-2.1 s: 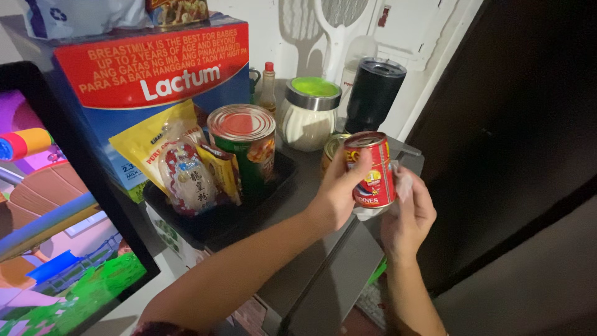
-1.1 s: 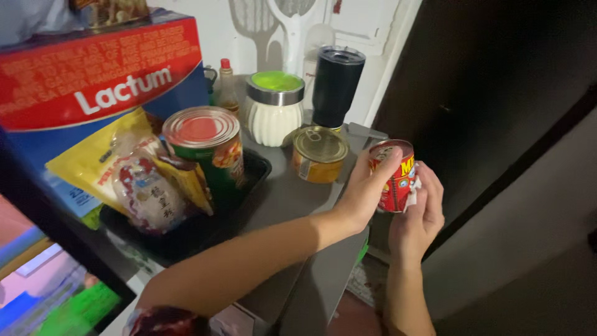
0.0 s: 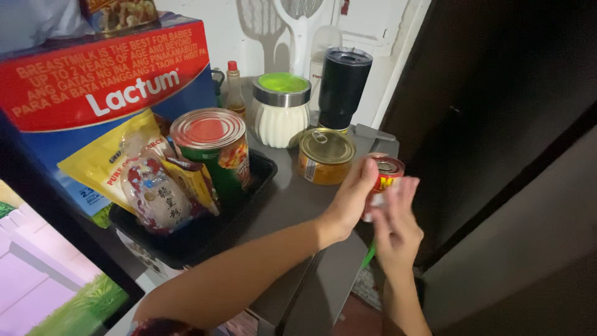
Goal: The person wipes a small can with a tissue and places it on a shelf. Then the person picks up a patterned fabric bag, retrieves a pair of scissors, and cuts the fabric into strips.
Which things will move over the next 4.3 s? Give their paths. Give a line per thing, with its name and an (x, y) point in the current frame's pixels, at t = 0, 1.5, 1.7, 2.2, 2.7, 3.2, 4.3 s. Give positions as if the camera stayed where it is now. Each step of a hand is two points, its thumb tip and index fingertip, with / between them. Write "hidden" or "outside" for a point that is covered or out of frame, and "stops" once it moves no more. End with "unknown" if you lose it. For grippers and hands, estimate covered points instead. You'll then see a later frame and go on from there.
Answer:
small red sardine can: (385, 182) (373, 195) (370, 198) (374, 204) (378, 192) (374, 196) (373, 187)
white tissue: (376, 203) (383, 185) (381, 181) (391, 186) (395, 193) (410, 205) (385, 200)
left hand: (364, 162)/(385, 160) (371, 170)/(384, 168) (371, 169)/(382, 166) (360, 169)/(378, 177) (355, 156)/(376, 158) (383, 175)/(369, 170) (360, 166)/(371, 167)
right hand: (375, 208)/(390, 185) (379, 198)/(388, 175) (381, 195)/(390, 172) (392, 197)/(406, 170) (396, 201)/(400, 174) (432, 204)/(426, 180) (377, 222)/(383, 206)

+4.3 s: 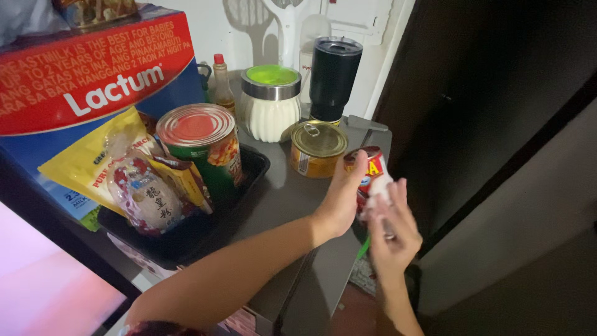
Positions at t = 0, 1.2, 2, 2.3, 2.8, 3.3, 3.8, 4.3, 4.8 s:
small red sardine can: (368, 177) (367, 188) (364, 189) (362, 189) (371, 188) (368, 194) (375, 180) (386, 203) (377, 187)
white tissue: (381, 190) (386, 190) (378, 177) (373, 172) (389, 172) (390, 169) (384, 214) (386, 203) (387, 189)
left hand: (354, 157)/(367, 158) (362, 162)/(367, 164) (361, 167)/(371, 165) (359, 167)/(369, 165) (365, 164)/(362, 160) (379, 162)/(377, 168) (392, 196)/(383, 160) (390, 225)/(400, 196) (390, 211)/(393, 174)
right hand: (373, 212)/(378, 196) (390, 196)/(386, 182) (375, 190)/(385, 170) (374, 184)/(380, 167) (387, 189)/(394, 165) (387, 189)/(396, 164) (392, 187)/(381, 168) (385, 182)/(374, 181) (395, 182)/(383, 178)

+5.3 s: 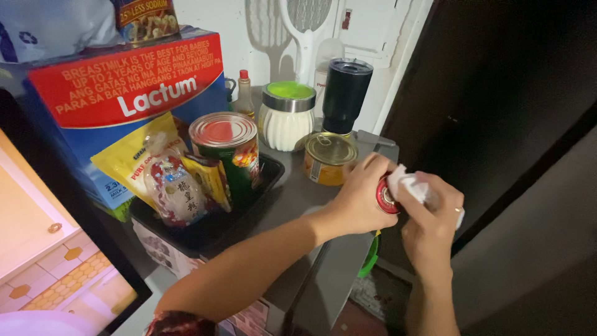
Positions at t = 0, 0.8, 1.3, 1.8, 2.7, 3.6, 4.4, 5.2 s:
small red sardine can: (386, 194) (381, 179) (360, 147) (362, 149) (383, 155) (408, 160) (409, 154) (428, 158)
white tissue: (409, 186) (406, 190) (354, 251) (402, 171) (412, 177) hidden (442, 182) (459, 186)
short yellow can with gold lid: (329, 159) (329, 159) (329, 159) (329, 159) (329, 159) (329, 159) (352, 189) (365, 173)
left hand: (395, 215)/(396, 174) (394, 198)/(392, 165) (378, 153)/(356, 127) (379, 155)/(357, 128) (401, 166)/(379, 135) (422, 171)/(407, 140) (422, 158)/(406, 130) (434, 160)/(429, 135)
right hand: (414, 203)/(398, 186) (412, 200)/(396, 194) (361, 274)/(346, 257) (407, 177)/(399, 172) (407, 171)/(414, 141) (402, 181)/(415, 131) (382, 179)/(386, 155) (392, 175)/(402, 140)

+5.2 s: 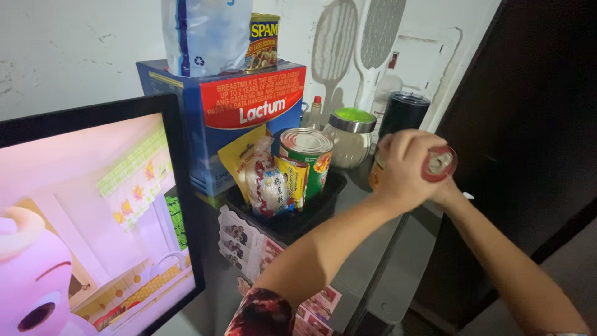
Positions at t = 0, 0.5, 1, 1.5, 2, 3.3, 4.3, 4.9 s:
small red sardine can: (437, 164) (407, 142) (428, 171) (379, 158) (365, 168) (370, 168) (368, 158) (388, 158)
white tissue: (465, 196) (455, 193) (455, 199) (404, 160) (383, 168) (392, 201) (438, 187) (423, 178)
short yellow can with gold lid: (377, 174) (399, 199) (373, 191) stops
left hand: (442, 167)/(440, 142) (423, 150)/(406, 119) (446, 184)/(427, 163) (391, 135)/(377, 129) (377, 146)/(369, 137) (376, 153)/(373, 137) (359, 133)/(361, 122) (407, 147)/(397, 132)
right hand: (400, 182)/(411, 149) (386, 192)/(402, 145) (449, 202)/(446, 190) (406, 165)/(403, 150) (389, 158)/(373, 152) (409, 178)/(388, 179) (470, 174)/(449, 178) (404, 186)/(421, 164)

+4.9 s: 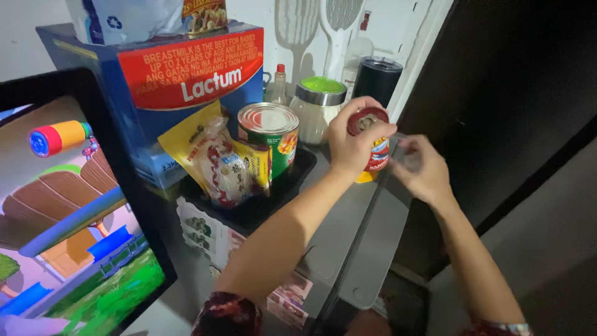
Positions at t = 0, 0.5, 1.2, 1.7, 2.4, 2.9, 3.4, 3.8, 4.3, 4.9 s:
small red sardine can: (372, 139) (395, 134) (442, 57) outside outside outside outside (263, 8) (263, 8) hidden
white tissue: (406, 157) hidden hidden (355, 127) (347, 134) (351, 160) (373, 175) (388, 161) (465, 156) outside
short yellow can with gold lid: (367, 174) (386, 183) (348, 106) (300, 80) (250, 86) (250, 86) (250, 86) (250, 86) (250, 86) hidden
left hand: (389, 127)/(379, 113) (420, 139)/(408, 119) (493, 79)/(458, 40) outside outside outside outside outside (433, 56)/(432, 59) (518, 138)/(515, 140)
right hand: (388, 166)/(403, 143) (371, 166)/(383, 138) (372, 110)/(386, 88) (309, 87)/(338, 71) (351, 118)/(349, 88) (361, 136)/(354, 128) (378, 182)/(366, 170) (399, 164)/(389, 152) (456, 160)/(452, 148) outside

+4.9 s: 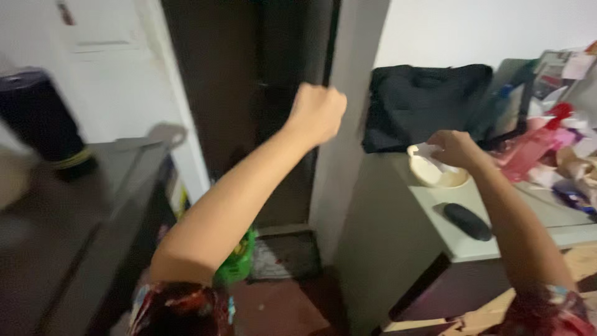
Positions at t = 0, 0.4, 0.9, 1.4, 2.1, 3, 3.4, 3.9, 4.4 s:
white tissue: (428, 157) (401, 115) stops
cream fabric bag with yellow pattern: (580, 170) (580, 170) (580, 170) (580, 170) (580, 170) (580, 170) (580, 170) (535, 163) (538, 175)
left hand: (330, 114)/(327, 117) (389, 140)/(386, 140) (391, 152)/(388, 149) (392, 157)/(389, 154) (411, 148)/(409, 147) (508, 143)/(503, 144) (504, 145)/(500, 146) (501, 150)/(498, 149) (491, 140)/(490, 139)
right hand: (431, 155)/(428, 140) (455, 168)/(457, 155) (480, 180)/(483, 166) (487, 187)/(491, 172) (529, 184)/(535, 170) (596, 186)/(591, 176) outside (562, 144)/(557, 139) (532, 154)/(533, 150)

